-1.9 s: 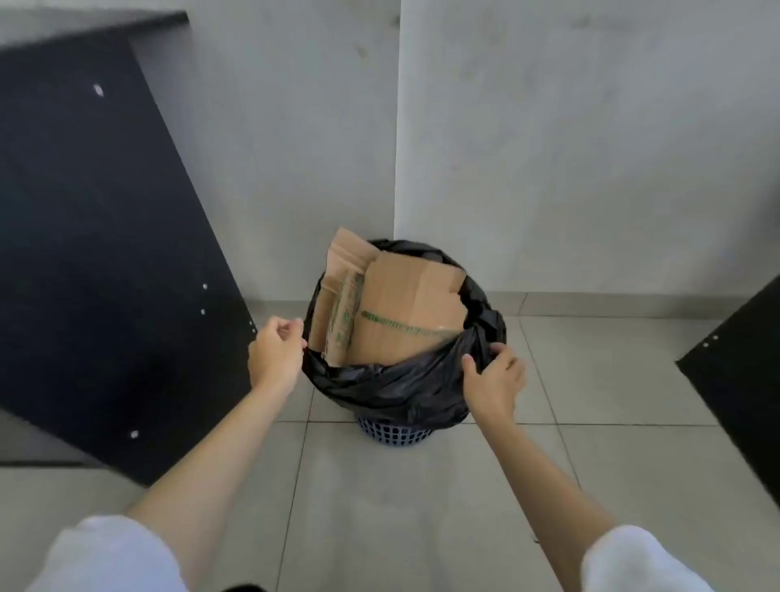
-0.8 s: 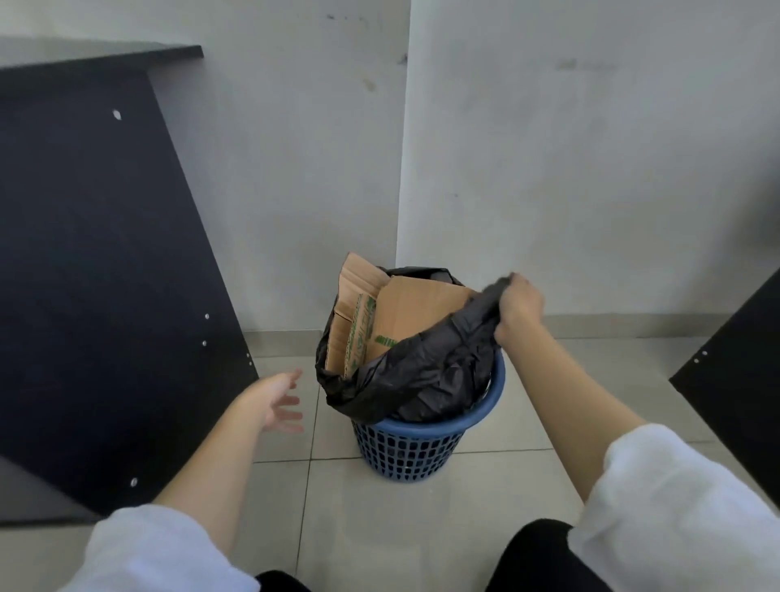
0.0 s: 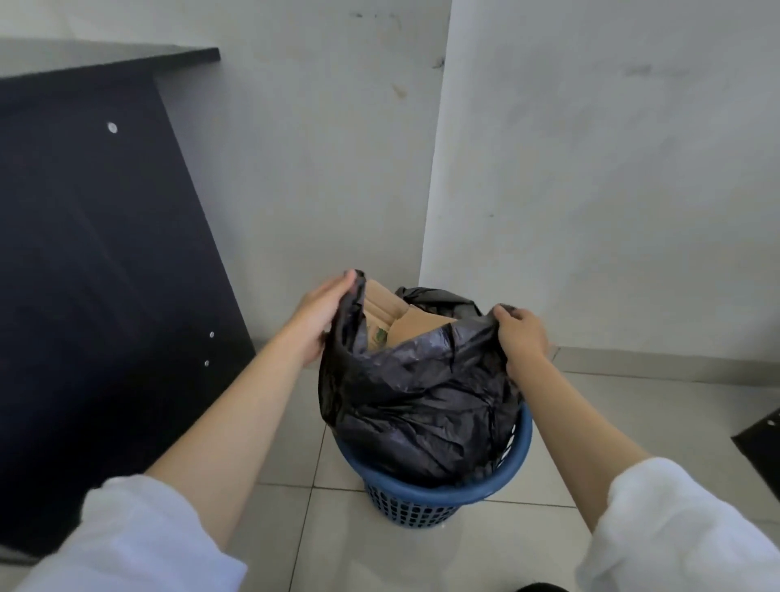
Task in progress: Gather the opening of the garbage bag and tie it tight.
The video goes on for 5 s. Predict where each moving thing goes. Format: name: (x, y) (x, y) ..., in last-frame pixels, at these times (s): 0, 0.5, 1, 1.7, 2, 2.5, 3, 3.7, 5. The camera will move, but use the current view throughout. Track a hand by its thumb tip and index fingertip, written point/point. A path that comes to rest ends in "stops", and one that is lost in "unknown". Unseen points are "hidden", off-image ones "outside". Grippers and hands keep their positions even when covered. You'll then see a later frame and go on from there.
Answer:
black garbage bag with red drawstring: (420, 393) (421, 393) (426, 393) (416, 367) (421, 380) (421, 393) (419, 389) (435, 396) (449, 404)
left hand: (361, 271)/(363, 278) (366, 273)/(370, 302) (385, 336)/(375, 323) (375, 332)/(373, 331) (360, 309)/(348, 307) (395, 270)/(384, 271) (340, 322)/(315, 253) (438, 283)/(437, 285) (492, 315)/(481, 312)
right hand: (496, 305)/(497, 317) (391, 356)/(385, 352) (473, 293)/(465, 308) (402, 226)/(393, 228) (438, 282)/(441, 271) (396, 441)/(416, 319) (414, 359)/(436, 305) (439, 291)/(429, 279) (535, 286)/(520, 297)

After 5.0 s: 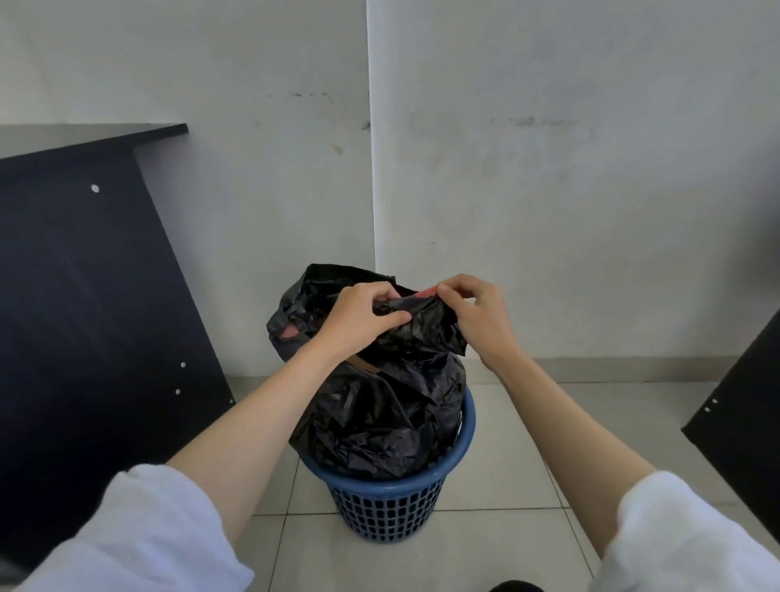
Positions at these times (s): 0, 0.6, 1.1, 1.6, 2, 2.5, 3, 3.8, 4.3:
black garbage bag with red drawstring: (381, 391) (387, 392) (383, 395) (366, 386) (374, 389) (369, 386) (362, 390) stops
left hand: (411, 313)/(403, 312) (462, 315)/(443, 279) (442, 340)/(442, 335) (382, 322)/(377, 310) (413, 327)/(413, 321) (390, 301)/(385, 306) (388, 330)/(369, 288) (318, 315)/(309, 326) (337, 310)/(342, 313)
right hand: (442, 287)/(429, 296) (459, 262)/(448, 274) (496, 286)/(488, 286) (521, 272)/(517, 267) (426, 322)/(438, 341) (444, 302)/(447, 324) (389, 291)/(391, 319) (329, 334)/(335, 332) (356, 328)/(354, 313)

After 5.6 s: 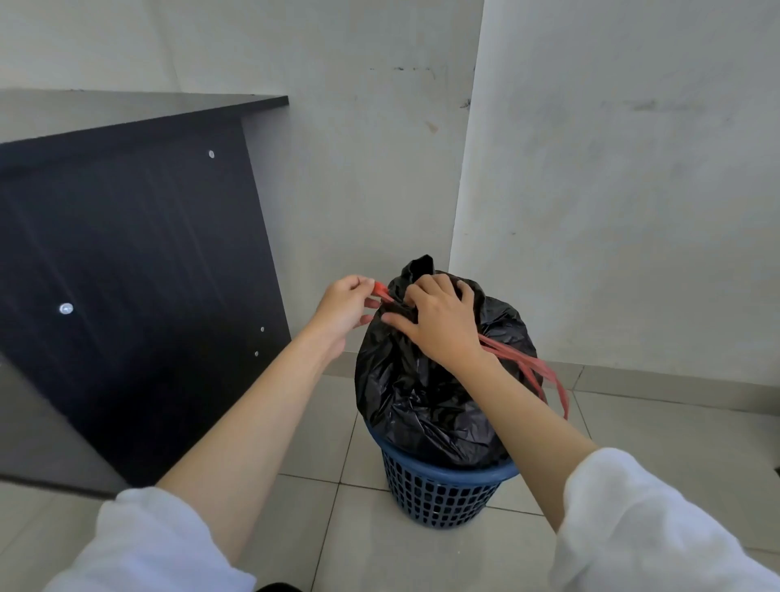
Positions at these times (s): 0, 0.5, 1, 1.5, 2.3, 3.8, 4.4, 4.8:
black garbage bag with red drawstring: (433, 378) (451, 372) (449, 376) (452, 375) (462, 369) (461, 369) (462, 372) (458, 376)
left hand: (369, 280)/(388, 289) (309, 258)/(312, 268) (438, 309)/(429, 279) (399, 284)/(382, 305) (470, 304)/(434, 278) (461, 323)/(456, 314) (440, 294)/(436, 316) (443, 307)/(434, 316)
right hand: (386, 317)/(412, 308) (463, 331)/(465, 305) (446, 313)/(456, 300) (442, 311)/(452, 295) (514, 279)/(514, 295) (493, 294)/(498, 306) (526, 310)/(516, 311) (492, 337)/(506, 323)

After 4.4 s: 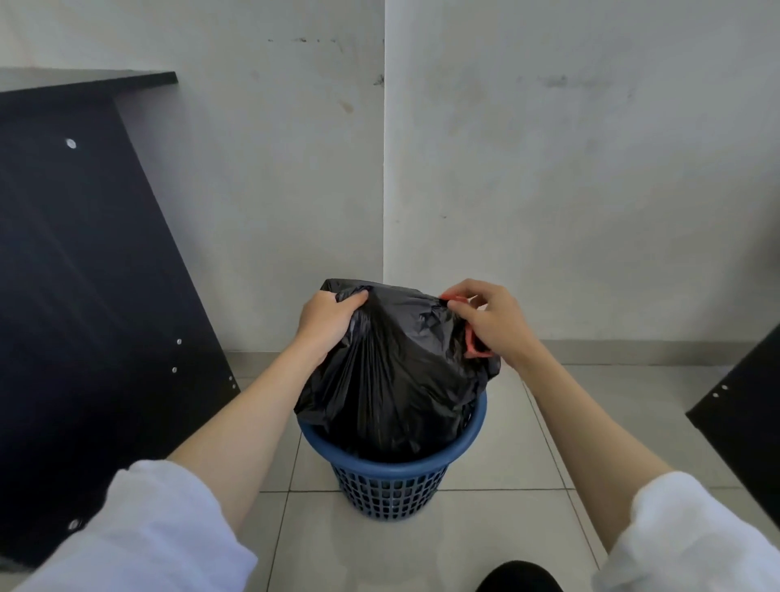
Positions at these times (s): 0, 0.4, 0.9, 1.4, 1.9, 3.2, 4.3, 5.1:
black garbage bag with red drawstring: (392, 369) (390, 373) (398, 368) (398, 375) (397, 374) (407, 380) (404, 370) (397, 379)
left hand: (365, 288)/(363, 312) (369, 302)/(361, 312) (356, 314)/(353, 319) (404, 285)/(400, 306) (401, 298)/(396, 292) (441, 315)/(442, 315) (404, 281)/(398, 284) (374, 275)/(376, 307)
right hand: (452, 298)/(442, 300) (421, 329)/(434, 313) (467, 318)/(458, 318) (411, 331)/(435, 348) (441, 359)/(423, 358) (420, 285)/(411, 281) (443, 303)/(437, 301) (399, 320)/(397, 328)

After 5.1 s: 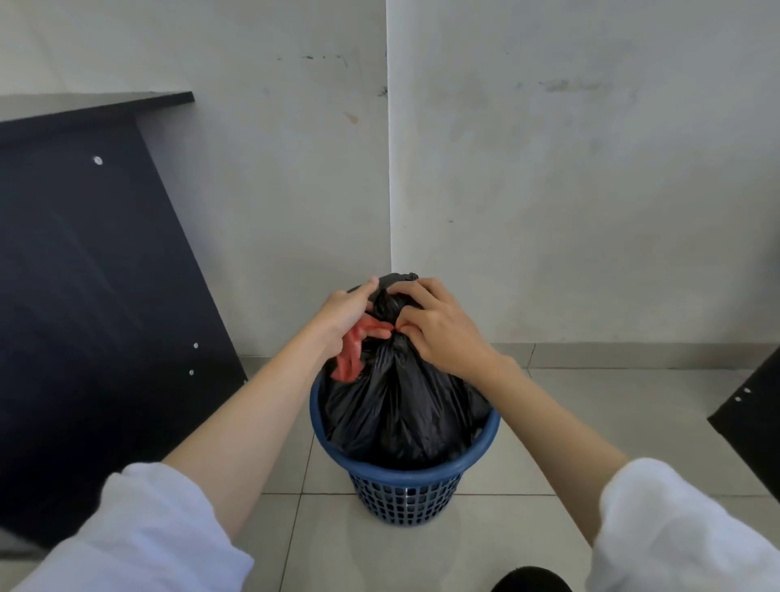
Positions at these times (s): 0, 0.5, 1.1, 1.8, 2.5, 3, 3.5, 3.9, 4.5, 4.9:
left hand: (379, 278)/(382, 308) (361, 335)/(357, 331) (373, 276)/(397, 289) (430, 314)/(437, 314) (402, 285)/(411, 274) (391, 287)/(396, 291) (386, 289)/(390, 292) (382, 302)/(387, 305) (380, 322)/(378, 314) (384, 319)/(381, 312)
right hand: (404, 320)/(402, 329) (400, 316)/(395, 321) (403, 319)/(397, 320) (432, 284)/(423, 283) (431, 290)/(423, 285) (394, 315)/(389, 310) (377, 313)/(395, 300) (384, 314)/(391, 308) (387, 325)/(385, 311) (392, 306)/(394, 308)

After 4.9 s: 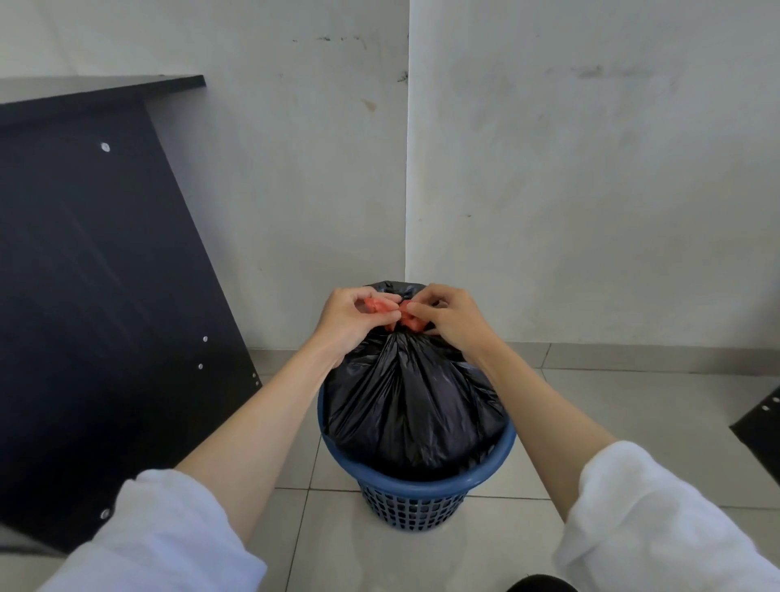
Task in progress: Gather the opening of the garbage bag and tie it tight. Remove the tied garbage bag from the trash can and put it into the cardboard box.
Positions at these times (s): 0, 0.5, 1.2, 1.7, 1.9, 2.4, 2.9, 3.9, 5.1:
black garbage bag with red drawstring: (412, 385) (415, 385) (412, 385) (404, 379) (408, 355) (416, 352) (421, 341) (459, 297) (475, 5)
blue plastic mesh trash can: (413, 491) (413, 491) (413, 491) (413, 491) (407, 459) (407, 456) (402, 453) (410, 459) (429, 361)
left hand: (400, 319)/(397, 312) (394, 345)/(395, 338) (387, 315)/(368, 294) (354, 292)/(360, 294) (325, 325)/(338, 333) (333, 367)/(329, 377) (323, 371)/(317, 382) (330, 397)/(334, 407) outside/(318, 61)
right hand: (409, 306)/(411, 308) (454, 301)/(448, 299) (388, 325)/(404, 287) (388, 339)/(402, 316) (408, 306)/(420, 305) (439, 303)/(443, 303) (463, 293)/(463, 290) (553, 218)/(558, 215) outside

